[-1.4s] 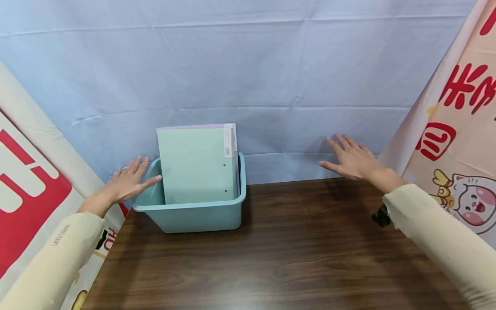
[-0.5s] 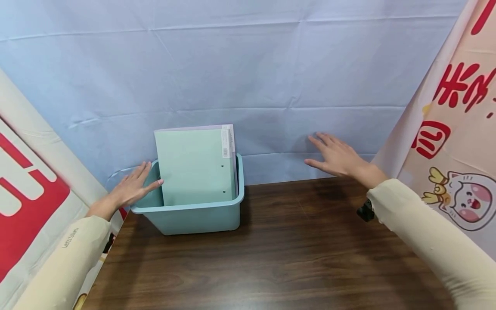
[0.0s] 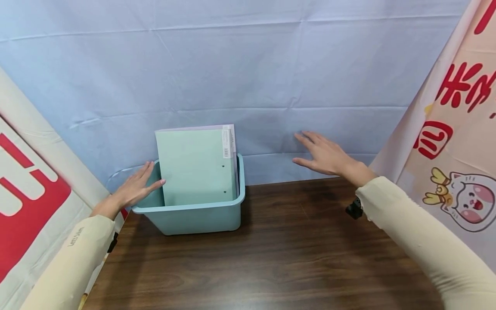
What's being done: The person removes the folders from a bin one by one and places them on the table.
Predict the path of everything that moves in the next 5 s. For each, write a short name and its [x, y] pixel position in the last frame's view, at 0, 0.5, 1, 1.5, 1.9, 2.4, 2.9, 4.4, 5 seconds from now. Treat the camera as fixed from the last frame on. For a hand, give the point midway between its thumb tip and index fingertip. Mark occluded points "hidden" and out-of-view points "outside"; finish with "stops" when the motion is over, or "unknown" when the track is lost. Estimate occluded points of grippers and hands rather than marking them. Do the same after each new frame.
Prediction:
right hand: [300, 148] [287, 147] [272, 150] [257, 150] [248, 149] [239, 148] [235, 149] [219, 156] [219, 157]

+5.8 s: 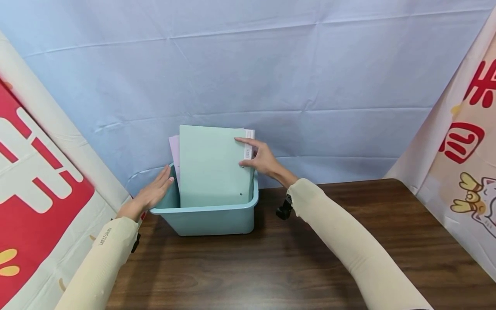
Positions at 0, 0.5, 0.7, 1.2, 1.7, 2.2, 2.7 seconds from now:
mint green folder: [215, 168] [216, 161] [217, 156] [220, 145] [226, 135] [233, 125] [244, 115]
right hand: [242, 152] [247, 143] [249, 139] [256, 127] [265, 119] [276, 112] [291, 106]

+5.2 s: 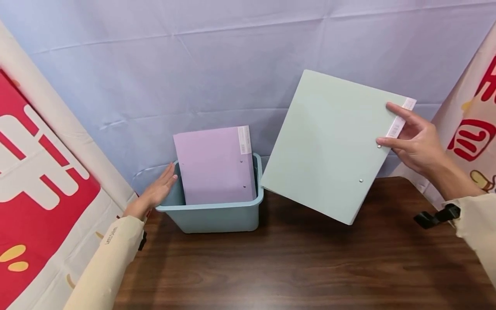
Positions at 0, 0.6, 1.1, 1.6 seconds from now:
mint green folder: [335, 146] [348, 173] [360, 185] [371, 188]
right hand: [386, 123] [393, 141] [396, 149] [401, 150]

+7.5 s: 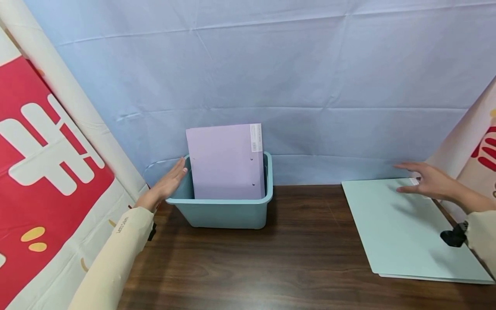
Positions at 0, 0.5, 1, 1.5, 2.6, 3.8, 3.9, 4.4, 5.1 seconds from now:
right hand: [400, 179] [388, 175] [374, 172] [361, 169] [344, 165] [323, 161] [321, 161] [314, 158] [305, 157]

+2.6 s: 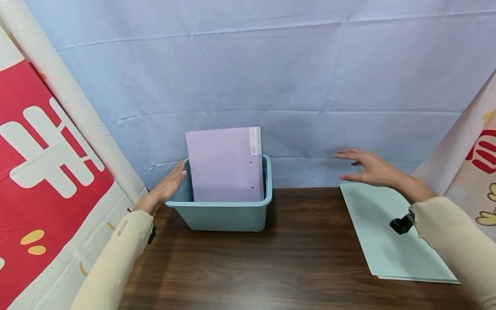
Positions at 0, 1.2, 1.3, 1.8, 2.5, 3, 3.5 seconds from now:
right hand: [342, 167] [322, 164] [320, 163] [313, 161] [304, 160] [297, 158] [290, 156]

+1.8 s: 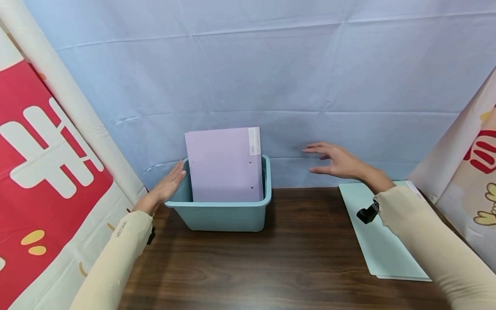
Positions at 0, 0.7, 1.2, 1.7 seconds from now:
right hand: [312, 161] [303, 160] [296, 158] [289, 156]

